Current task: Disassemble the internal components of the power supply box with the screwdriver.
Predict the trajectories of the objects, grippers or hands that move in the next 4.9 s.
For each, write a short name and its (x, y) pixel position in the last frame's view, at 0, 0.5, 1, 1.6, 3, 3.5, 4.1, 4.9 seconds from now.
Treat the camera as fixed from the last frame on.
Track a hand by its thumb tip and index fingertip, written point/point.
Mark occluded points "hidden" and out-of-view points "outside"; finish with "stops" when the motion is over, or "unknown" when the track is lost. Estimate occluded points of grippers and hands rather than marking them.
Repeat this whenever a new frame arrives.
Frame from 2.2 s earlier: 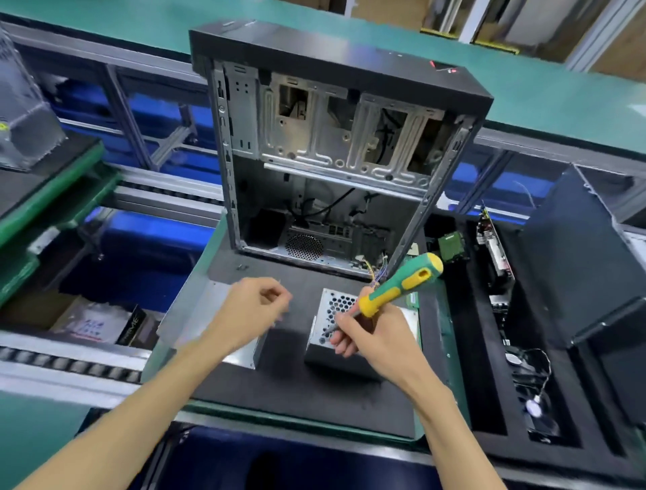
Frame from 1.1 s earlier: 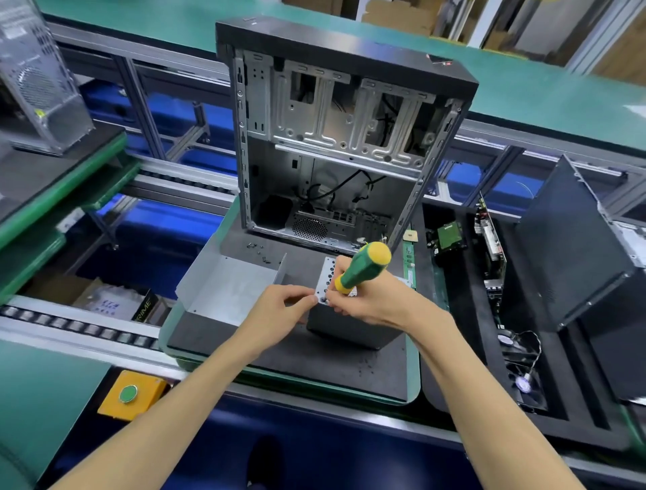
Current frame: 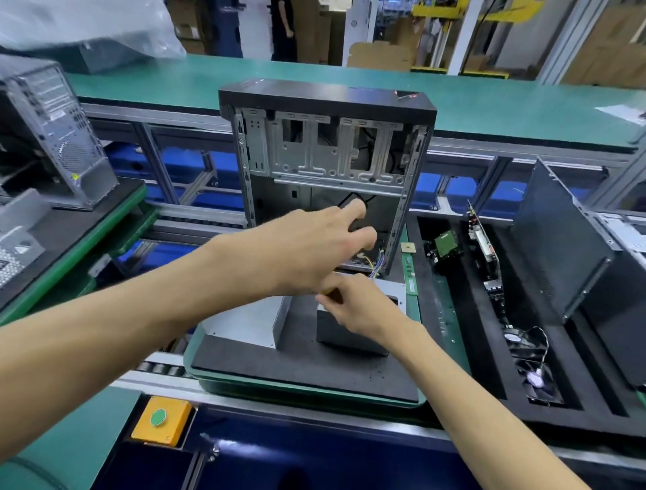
green and yellow screwdriver: hidden (330, 278) (329, 280) (334, 276) (342, 257) (347, 265) (390, 259) (323, 260)
left hand: (354, 268)/(352, 243) (328, 269)/(342, 266) (360, 251)/(332, 236) (341, 270)/(354, 258) (347, 216)/(356, 209) (366, 207)/(324, 236) (326, 305)/(323, 306) (273, 269)/(264, 272)
right hand: (320, 297)/(329, 301) (323, 293)/(342, 304) (321, 294)/(341, 308) (321, 292)/(336, 307) (321, 292)/(327, 306) (324, 291)/(329, 303) (346, 285)/(339, 295) (343, 259)/(354, 272)

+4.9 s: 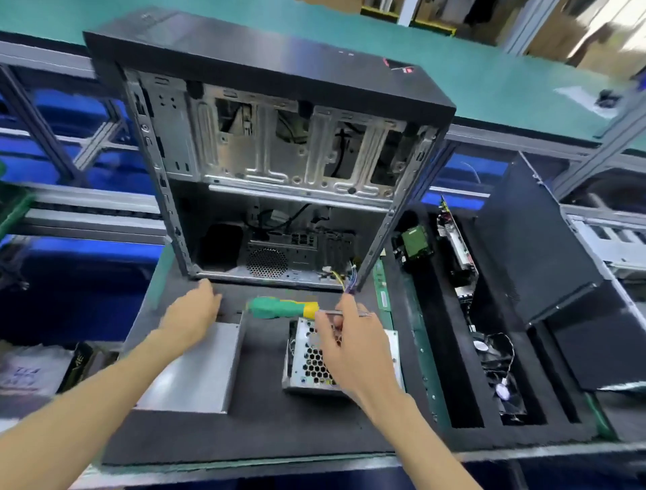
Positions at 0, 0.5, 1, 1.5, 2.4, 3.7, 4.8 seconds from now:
green and yellow screwdriver: (291, 309) (364, 387) (388, 414) (426, 322) (407, 324) (430, 316) (398, 333)
power supply box: (338, 358) (353, 393) (360, 382) (359, 385) (347, 376) (358, 389) (350, 381)
small black cooling fan: hidden hidden (385, 383) (388, 404) (375, 404) (280, 348) (280, 348)
left hand: (216, 294)/(203, 299) (326, 320)/(314, 319) (314, 350)/(301, 374) (377, 344)/(361, 350) (371, 330)/(357, 344) (383, 363)/(376, 330) (372, 375)/(367, 348)
right hand: (319, 310)/(332, 323) (421, 334)/(393, 356) (424, 333)/(411, 357) (402, 340)/(422, 346) (401, 337)/(401, 351) (390, 317)/(366, 329) (383, 340)/(391, 339)

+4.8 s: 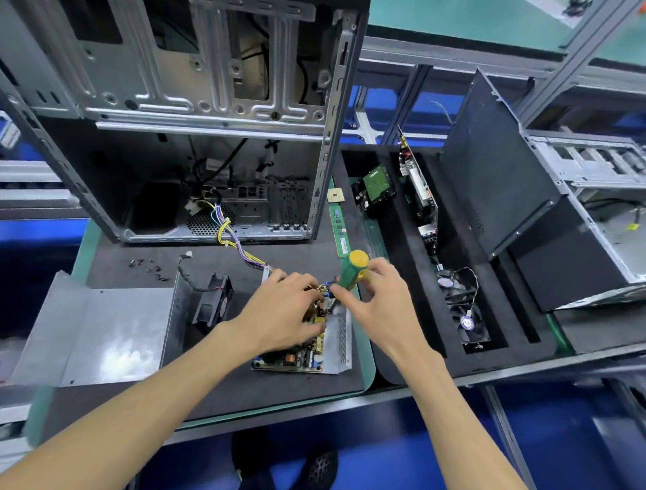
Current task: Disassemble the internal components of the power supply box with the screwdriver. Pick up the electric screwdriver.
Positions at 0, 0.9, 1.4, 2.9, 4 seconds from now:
green and yellow screwdriver: (349, 275) (348, 277) (345, 273) outside hidden
left hand: (326, 321)/(323, 295) (327, 320)/(319, 297) (328, 319)/(319, 297) outside outside
right hand: (334, 283)/(343, 282) (335, 285)/(343, 286) (333, 283)/(343, 285) outside outside

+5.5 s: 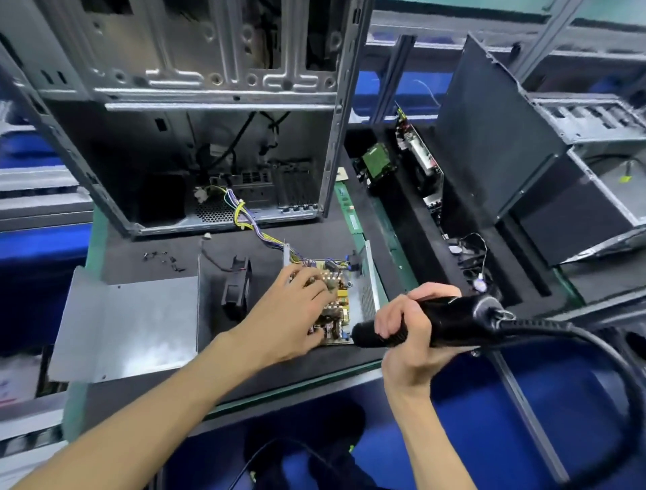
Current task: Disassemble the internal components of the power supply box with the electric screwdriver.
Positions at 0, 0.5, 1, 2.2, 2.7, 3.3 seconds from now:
black corded electric screwdriver: hidden hidden (391, 309) (370, 291) (374, 284) (383, 293)

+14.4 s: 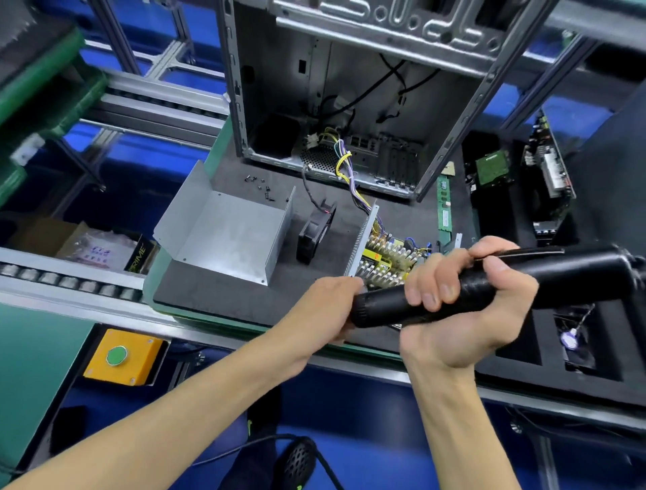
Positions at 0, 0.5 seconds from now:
black corded electric screwdriver: (500, 285) (539, 174)
left hand: (358, 285)/(360, 308) (264, 175)/(258, 194)
right hand: (472, 258)/(471, 262) (549, 149)/(542, 137)

